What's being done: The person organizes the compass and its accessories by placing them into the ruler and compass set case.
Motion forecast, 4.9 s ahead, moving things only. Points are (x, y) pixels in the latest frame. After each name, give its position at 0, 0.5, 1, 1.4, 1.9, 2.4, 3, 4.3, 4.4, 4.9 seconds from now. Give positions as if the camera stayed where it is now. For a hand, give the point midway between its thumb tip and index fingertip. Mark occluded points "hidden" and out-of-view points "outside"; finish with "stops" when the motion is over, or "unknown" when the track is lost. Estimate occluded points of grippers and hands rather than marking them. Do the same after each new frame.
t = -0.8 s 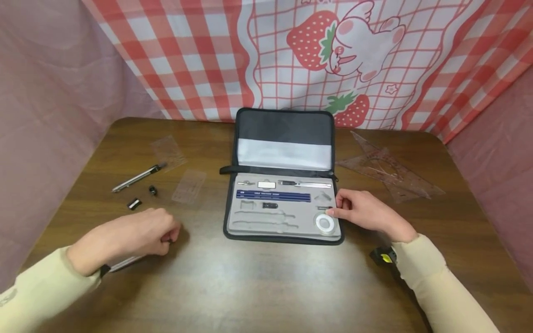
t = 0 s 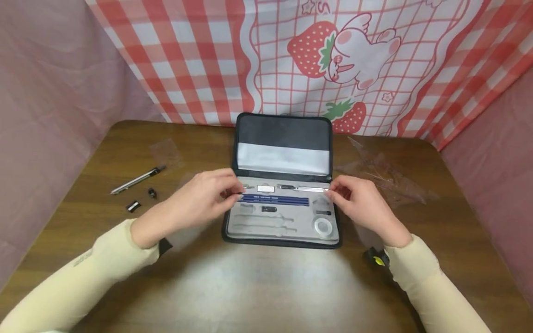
silver compass with black head: (232, 193) (266, 201) (285, 192) (275, 194) (268, 198) (264, 209) (262, 216) stops
left hand: (247, 198) (303, 185) (278, 200) (263, 199) (252, 202) (252, 215) (247, 215) (259, 234) stops
right hand: (329, 197) (274, 200) (288, 192) (294, 196) (292, 202) (296, 213) (292, 219) (291, 220) (291, 219) (293, 225)

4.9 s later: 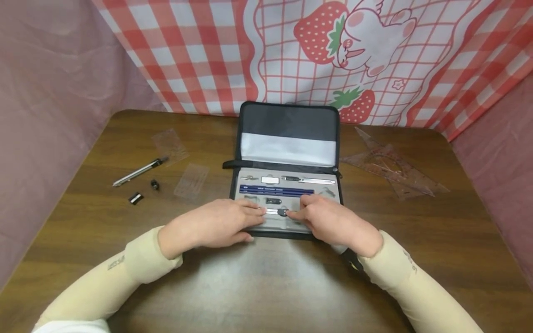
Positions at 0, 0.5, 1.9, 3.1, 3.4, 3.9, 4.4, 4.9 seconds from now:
small black compass attachment: (155, 185) hidden (194, 184) (281, 216) (309, 195) (326, 193) stops
left hand: (265, 228) (222, 186) (202, 186) (270, 212) (269, 215) (269, 228) stops
right hand: (298, 217) (296, 219) (294, 217) (285, 216) (312, 197) (331, 192) stops

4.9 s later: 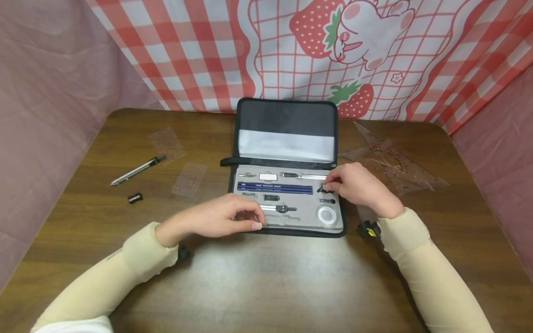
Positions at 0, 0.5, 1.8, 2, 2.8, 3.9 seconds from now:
black pencil sharpener: (135, 198) (135, 198) (135, 198) (135, 198) (137, 196) (250, 196)
left hand: (266, 226) (266, 225) (254, 206) (222, 171) (147, 200) (253, 197)

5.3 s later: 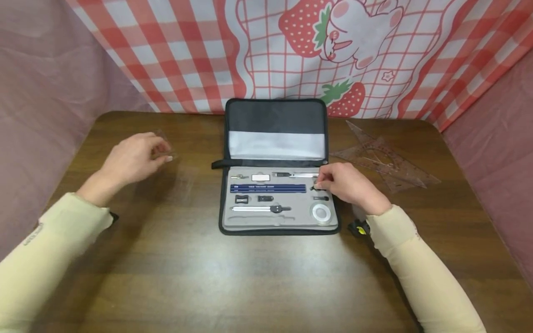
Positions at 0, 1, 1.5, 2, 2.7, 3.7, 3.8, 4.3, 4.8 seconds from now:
long silver compass with black head: hidden (144, 164) (232, 184) (257, 198) (263, 209) (259, 217) stops
left hand: (179, 157) (161, 164) (241, 183) (269, 197) (266, 208) (248, 210) stops
right hand: (322, 186) (322, 186) (322, 186) (311, 189) (294, 208) (291, 216) stops

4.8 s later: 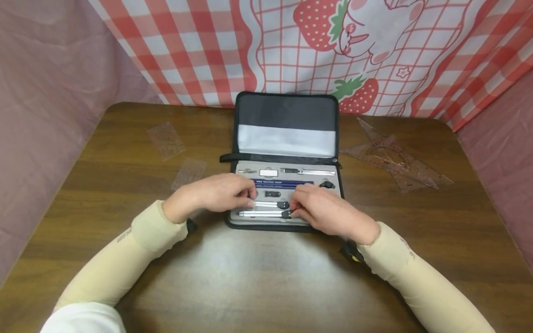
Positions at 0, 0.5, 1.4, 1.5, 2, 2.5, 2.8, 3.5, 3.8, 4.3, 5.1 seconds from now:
clear plastic stencil template: (189, 175) (189, 175) (189, 175) (189, 175) (189, 175) (189, 175) (189, 175) (189, 175) (190, 175) (192, 176) (196, 159)
left hand: (258, 203) (258, 203) (258, 204) (258, 205) (257, 206) (257, 206) (257, 207) (257, 206) (230, 178) (197, 177) (203, 155)

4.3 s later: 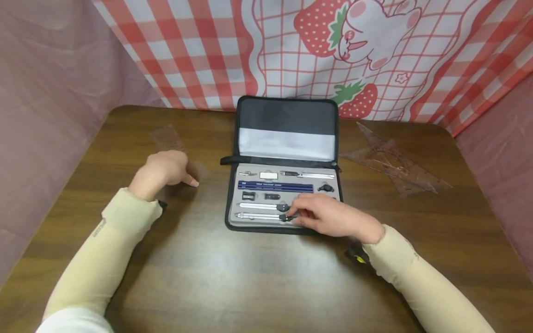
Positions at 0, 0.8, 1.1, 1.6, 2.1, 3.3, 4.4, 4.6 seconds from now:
clear plastic stencil template: (193, 178) (197, 161) (228, 124) (253, 113) (256, 117) (251, 130) stops
clear plastic rectangular template: (167, 140) (167, 140) (167, 140) (167, 140) (167, 140) (167, 140) (175, 140) (185, 130)
left hand: (198, 179) (204, 158) (229, 122) (253, 106) (261, 102) (235, 109) (173, 129) (186, 115)

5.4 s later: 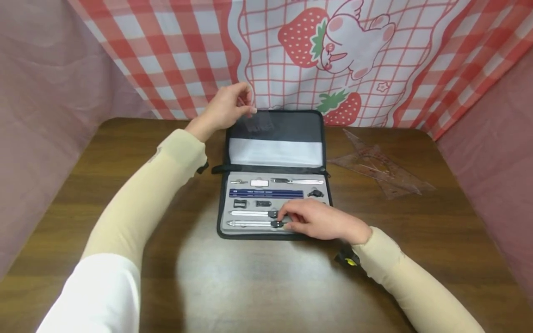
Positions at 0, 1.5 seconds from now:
clear plastic rectangular template: (259, 121) (261, 132)
left hand: (257, 106) (264, 132)

